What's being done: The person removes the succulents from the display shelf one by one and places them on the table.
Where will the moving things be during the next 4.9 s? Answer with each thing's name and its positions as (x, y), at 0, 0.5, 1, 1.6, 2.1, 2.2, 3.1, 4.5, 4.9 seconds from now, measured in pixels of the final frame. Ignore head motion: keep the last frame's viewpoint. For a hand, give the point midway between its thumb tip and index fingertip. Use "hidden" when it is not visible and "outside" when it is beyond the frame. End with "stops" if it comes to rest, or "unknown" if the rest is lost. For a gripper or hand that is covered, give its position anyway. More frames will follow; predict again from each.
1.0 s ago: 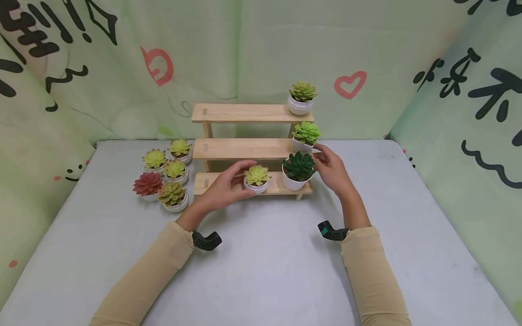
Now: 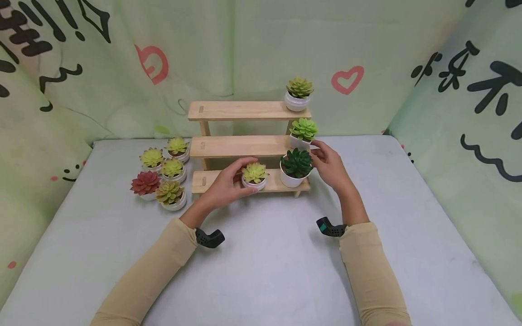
yellow-green succulent in white pot: (254, 177) (252, 177) (242, 177) (235, 177) (231, 176) (231, 177) (217, 178) (195, 182) (184, 186)
left hand: (265, 174) (262, 174) (253, 174) (246, 174) (242, 174) (241, 174) (229, 175) (207, 180) (196, 182)

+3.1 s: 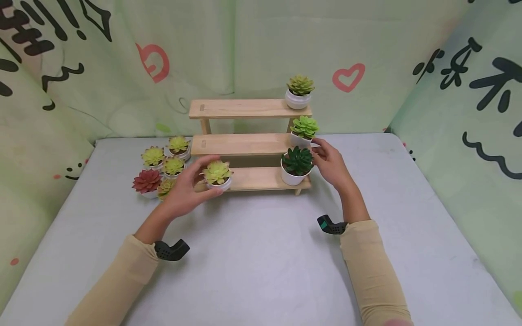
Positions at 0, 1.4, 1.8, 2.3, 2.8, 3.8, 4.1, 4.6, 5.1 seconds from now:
yellow-green succulent in white pot: (218, 176) (196, 180) (185, 184) (174, 189) (163, 195) (144, 203) (143, 208) (144, 213) (144, 213)
left hand: (229, 173) (208, 178) (197, 180) (188, 186) (176, 192) (157, 201) (157, 204) stops

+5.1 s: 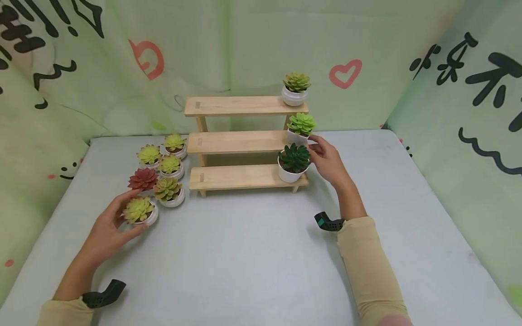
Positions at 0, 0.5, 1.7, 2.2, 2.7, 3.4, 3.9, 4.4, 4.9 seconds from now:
left hand: (155, 206) (158, 207) (148, 200) (149, 191) (156, 184) (161, 177) (163, 172) (165, 168) (169, 161)

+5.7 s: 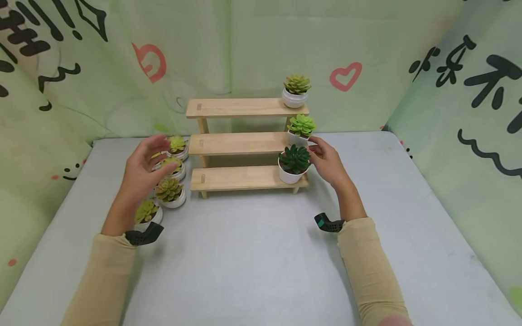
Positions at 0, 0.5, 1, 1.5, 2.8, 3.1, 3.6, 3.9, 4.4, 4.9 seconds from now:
left hand: (182, 149) (189, 141) (194, 139) (196, 140) (204, 141) (207, 140) (208, 140) unknown
right hand: (313, 144) (313, 144) (312, 143) (314, 143) (316, 141) (317, 140) (322, 136) (326, 129) (326, 116) (320, 108)

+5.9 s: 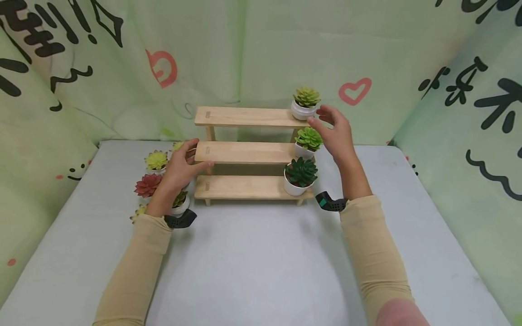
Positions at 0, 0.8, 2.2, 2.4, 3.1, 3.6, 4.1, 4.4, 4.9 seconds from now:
olive-green succulent in ribbed white pot: (305, 103) (305, 103) (308, 101) (311, 101) (323, 105) (330, 107) (334, 111) (336, 115) (335, 123)
right hand: (320, 113) (314, 109) (312, 106) (315, 106) (326, 109) (332, 111) (337, 115) (339, 118) (338, 127)

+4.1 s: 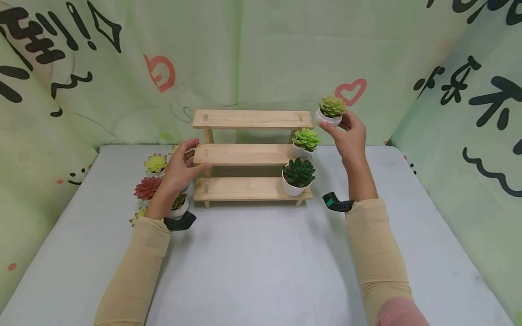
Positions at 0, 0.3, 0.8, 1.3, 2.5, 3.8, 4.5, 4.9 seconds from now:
olive-green succulent in ribbed white pot: (330, 111) (332, 115) (332, 124) (331, 131) (324, 139) (319, 151) stops
right hand: (333, 115) (335, 119) (335, 127) (333, 135) (327, 144) (322, 154) stops

